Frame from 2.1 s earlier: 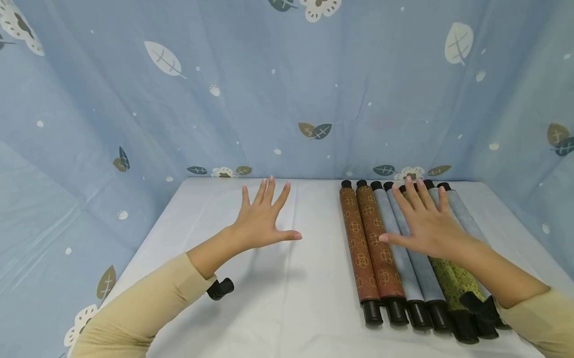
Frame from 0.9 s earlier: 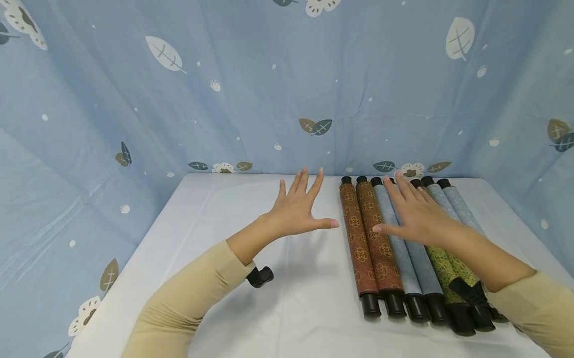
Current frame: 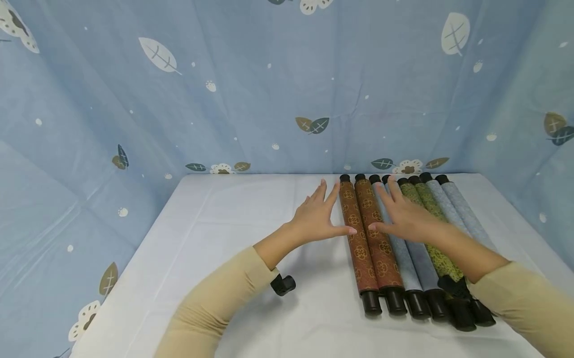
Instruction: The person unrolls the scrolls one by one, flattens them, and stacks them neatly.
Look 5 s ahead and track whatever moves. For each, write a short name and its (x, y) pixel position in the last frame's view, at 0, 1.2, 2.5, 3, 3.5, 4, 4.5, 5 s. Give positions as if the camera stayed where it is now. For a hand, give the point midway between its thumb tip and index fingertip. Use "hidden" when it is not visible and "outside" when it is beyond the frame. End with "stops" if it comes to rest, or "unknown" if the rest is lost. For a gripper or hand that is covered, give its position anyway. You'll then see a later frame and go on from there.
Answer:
red-brown patterned scroll: (368, 235) (368, 235) (366, 234) (362, 234) (355, 234) (338, 232) (322, 230) (304, 230)
left hand: (348, 205) (361, 221) (362, 227) (360, 228) (353, 229) (337, 229) (319, 225) (300, 225)
right hand: (372, 204) (367, 217) (360, 222) (358, 225) (353, 226) (337, 223) (322, 218) (305, 218)

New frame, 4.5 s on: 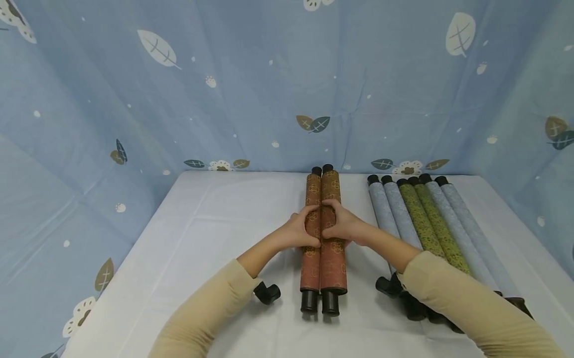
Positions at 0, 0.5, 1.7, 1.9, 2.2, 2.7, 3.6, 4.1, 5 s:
red-brown patterned scroll: (322, 230) (303, 230) (289, 234) stops
left hand: (319, 225) (300, 225) (283, 229) (285, 231) (286, 231) (286, 232) (284, 232) (278, 232) (268, 233)
right hand: (322, 218) (304, 218) (288, 222) (288, 223) (289, 224) (293, 223) (294, 227) (301, 227) (306, 225)

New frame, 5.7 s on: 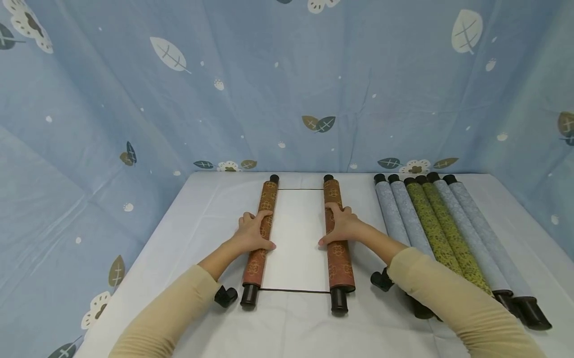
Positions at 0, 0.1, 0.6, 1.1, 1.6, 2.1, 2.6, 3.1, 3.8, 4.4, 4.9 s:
left hand: (271, 230) (270, 231) (269, 232) (260, 228) (252, 226) (252, 230) (246, 229) (247, 227) (239, 225) (232, 223) (237, 228)
right hand: (321, 223) (323, 224) (325, 227) (328, 224) (323, 221) (323, 221) (329, 219) (330, 219) (333, 222) (344, 220) (339, 218)

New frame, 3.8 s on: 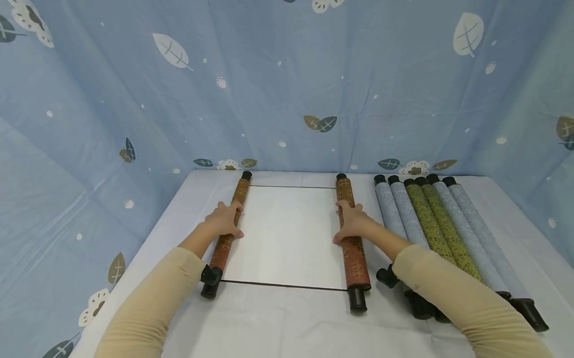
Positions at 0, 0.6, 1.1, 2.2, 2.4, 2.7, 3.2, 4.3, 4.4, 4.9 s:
red-brown patterned scroll: (290, 231) (291, 231) (290, 231) (294, 232) (294, 231) (289, 229) (276, 229) stops
left hand: (239, 224) (232, 222) (237, 227) (225, 227) (225, 227) (219, 224) (204, 222) stops
right hand: (334, 222) (344, 221) (340, 218) (356, 219) (357, 217) (352, 215) (338, 213) (341, 219) (342, 219) (349, 219)

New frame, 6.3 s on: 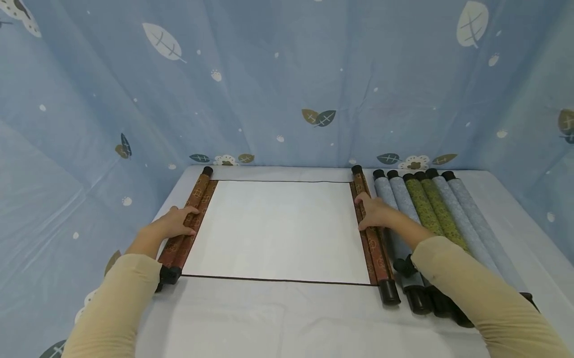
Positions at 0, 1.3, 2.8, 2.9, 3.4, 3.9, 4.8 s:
left hand: (192, 224) (195, 207) (266, 202) (271, 203) (295, 201) (322, 205) (359, 213)
right hand: (356, 217) (357, 212) (391, 200) (398, 198) (425, 207) (431, 206) (416, 220)

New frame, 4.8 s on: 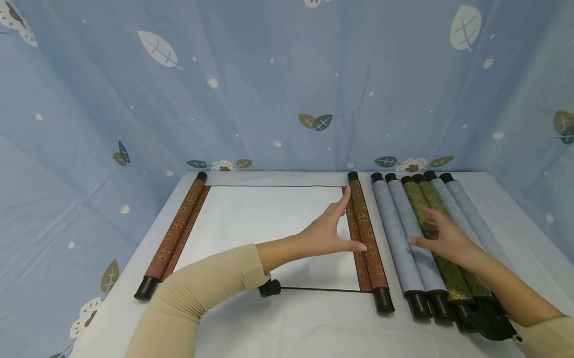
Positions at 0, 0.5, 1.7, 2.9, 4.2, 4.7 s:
light blue scroll: (405, 234) (405, 234) (405, 234) (401, 233) (402, 227) (388, 224)
left hand: (357, 217) (363, 216) (392, 217) (407, 238) (410, 228) (392, 222)
right hand: (415, 223) (405, 232) (410, 230) (400, 230) (409, 217) (385, 208)

